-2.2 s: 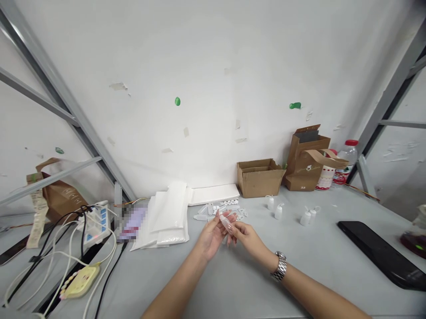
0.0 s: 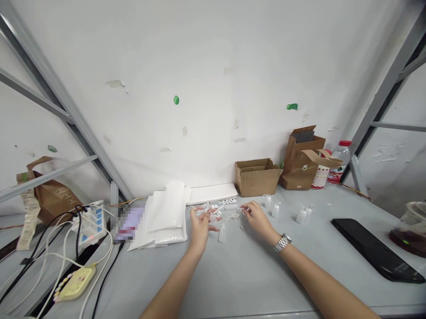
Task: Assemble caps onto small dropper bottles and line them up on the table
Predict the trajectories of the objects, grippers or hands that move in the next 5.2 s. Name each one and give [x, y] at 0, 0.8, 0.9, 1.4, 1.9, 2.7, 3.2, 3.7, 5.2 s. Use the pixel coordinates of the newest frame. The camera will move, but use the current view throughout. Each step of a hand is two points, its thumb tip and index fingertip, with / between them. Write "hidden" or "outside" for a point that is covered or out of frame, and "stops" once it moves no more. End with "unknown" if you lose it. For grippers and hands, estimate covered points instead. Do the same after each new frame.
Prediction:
small translucent dropper bottle: [206, 211] [217, 216] [219, 217] [223, 220] [222, 222] stops
white bottle cap with tether loop: hidden [238, 199] [237, 204] [228, 217] [228, 222] stops
left hand: [210, 209]/[203, 209] [221, 215]/[211, 216] [226, 218]/[214, 218] [232, 227]/[221, 222] [228, 229]/[220, 222] [221, 225]/[225, 209] [223, 227]/[225, 210] stops
right hand: [244, 209]/[240, 209] [239, 202]/[235, 204] [238, 204]/[234, 204] [229, 217]/[227, 217] [229, 222]/[226, 221] [232, 222]/[230, 227] [232, 223]/[229, 227] [229, 223]/[231, 228] [228, 219]/[233, 230]

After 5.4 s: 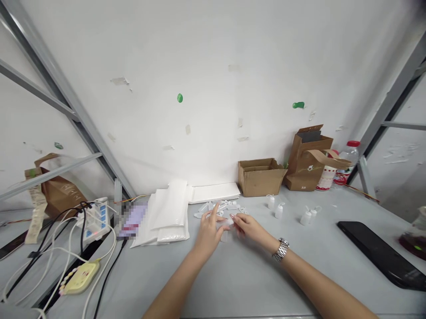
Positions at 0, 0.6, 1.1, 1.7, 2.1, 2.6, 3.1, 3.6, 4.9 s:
small translucent dropper bottle: [225, 224] [227, 221] [228, 222] [229, 223] [229, 222] [229, 224] [230, 225] hidden [255, 204]
small translucent dropper bottle: [224, 237] [224, 237] [224, 237] [224, 237] [224, 237] hidden hidden hidden [220, 225]
white bottle cap with tether loop: [230, 222] [232, 218] [232, 219] [233, 219] [233, 220] [233, 221] [233, 222] hidden [255, 199]
left hand: [226, 225]/[221, 202] [227, 222]/[219, 203] [228, 223]/[220, 204] [228, 223]/[221, 204] [228, 223]/[221, 204] [229, 224]/[223, 207] [228, 225]/[225, 209] [234, 235]/[228, 213] [219, 225]/[220, 222]
right hand: [233, 214]/[235, 226] [241, 205]/[238, 207] [239, 207]/[241, 216] [238, 209]/[241, 221] [238, 209]/[242, 221] [236, 211]/[240, 219] [235, 213]/[239, 224] [252, 194]/[253, 201] [246, 216]/[242, 218]

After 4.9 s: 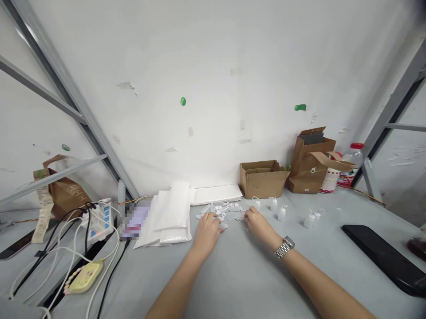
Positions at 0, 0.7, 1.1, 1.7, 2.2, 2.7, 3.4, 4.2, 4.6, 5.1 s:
small translucent dropper bottle: [222, 227] [221, 220] [231, 224] [228, 222] [227, 219] [227, 221] [228, 224] [228, 222] [229, 224] [224, 225]
left hand: [221, 227]/[222, 224] [224, 221]/[225, 216] [233, 223]/[236, 220] [230, 219]/[230, 210] [226, 215]/[225, 209] [221, 213]/[225, 212] [225, 217]/[229, 213] [222, 215]/[225, 210] [223, 215]/[228, 215] [224, 216]/[227, 215]
right hand: [248, 218]/[245, 221] [245, 205]/[246, 208] [238, 214]/[237, 217] [238, 218]/[234, 216] [229, 225]/[225, 225] [229, 224]/[231, 224] [230, 228]/[230, 228] [229, 226]/[229, 225] [230, 229]/[229, 229] [225, 229]/[224, 231]

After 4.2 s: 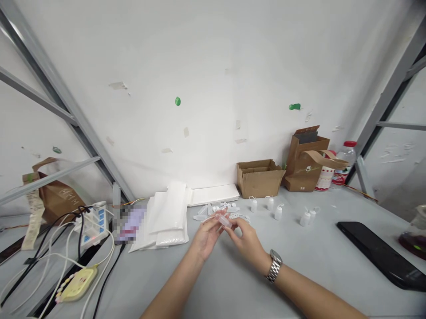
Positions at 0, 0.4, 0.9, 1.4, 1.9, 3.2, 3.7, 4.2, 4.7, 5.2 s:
small translucent dropper bottle: [225, 222] [226, 225] [221, 226] [223, 226] [227, 225] [226, 227] [225, 224] [226, 225] [226, 226] [209, 213]
left hand: [219, 216]/[222, 211] [220, 216]/[225, 215] [221, 216]/[224, 216] [219, 215]/[227, 218] [221, 216]/[228, 216] [222, 216]/[227, 217] [219, 215]/[226, 214] [223, 217]/[228, 216] [223, 216]/[230, 213] [211, 211]/[210, 205]
right hand: [226, 227]/[226, 226] [227, 230]/[226, 229] [222, 230]/[221, 231] [227, 226]/[224, 235] [225, 224]/[225, 233] [227, 224]/[224, 236] [230, 220]/[224, 236] [228, 224]/[227, 235] [229, 223]/[224, 234] [234, 208]/[229, 206]

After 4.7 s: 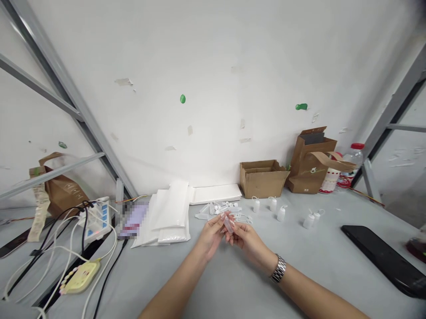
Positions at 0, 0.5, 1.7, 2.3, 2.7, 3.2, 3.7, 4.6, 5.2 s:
small translucent dropper bottle: [229, 226] [211, 212] [219, 218] [227, 223] [228, 226] [226, 227] [227, 225] stops
white bottle cap with tether loop: hidden hidden [242, 207] [233, 216] [233, 221] [233, 221] [233, 221] stops
left hand: [226, 215]/[232, 213] [214, 210]/[212, 204] [229, 220]/[226, 217] [234, 229]/[232, 220] [234, 230]/[234, 220] [229, 228]/[232, 218] [229, 228]/[232, 220] [227, 226]/[231, 219] [229, 225]/[229, 217]
right hand: [231, 222]/[226, 234] [236, 208]/[231, 206] [241, 206]/[238, 205] [231, 217]/[233, 217] [231, 223]/[235, 222] [234, 223]/[233, 222] [233, 219]/[236, 226] [233, 222]/[233, 224] [240, 206]/[240, 219]

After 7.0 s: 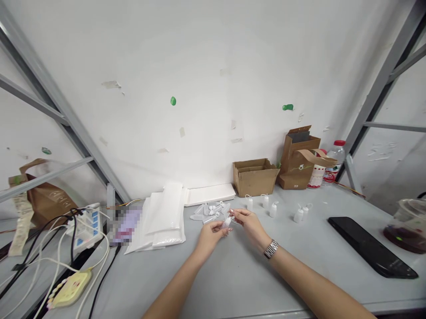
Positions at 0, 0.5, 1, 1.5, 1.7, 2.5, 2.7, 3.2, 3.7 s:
small translucent dropper bottle: [226, 224] [226, 223] [227, 223] [227, 224] [226, 224] [227, 223] [228, 222] [280, 197] [278, 204]
white bottle cap with tether loop: [228, 221] [228, 220] [228, 221] [228, 222] [228, 221] [228, 219] [231, 218] [280, 192] [278, 199]
left hand: [232, 229]/[230, 226] [232, 229]/[231, 225] [232, 228]/[231, 226] [232, 227]/[231, 227] [232, 227]/[232, 227] [232, 226]/[231, 226] [232, 227]/[230, 218] [227, 223]/[222, 210] [226, 223]/[221, 212]
right hand: [232, 211]/[230, 213] [233, 210]/[231, 212] [232, 211]/[230, 211] [231, 211]/[229, 215] [230, 213]/[229, 216] [230, 212]/[230, 215] [235, 208]/[237, 212] [280, 184]/[279, 189] [277, 194]/[279, 198]

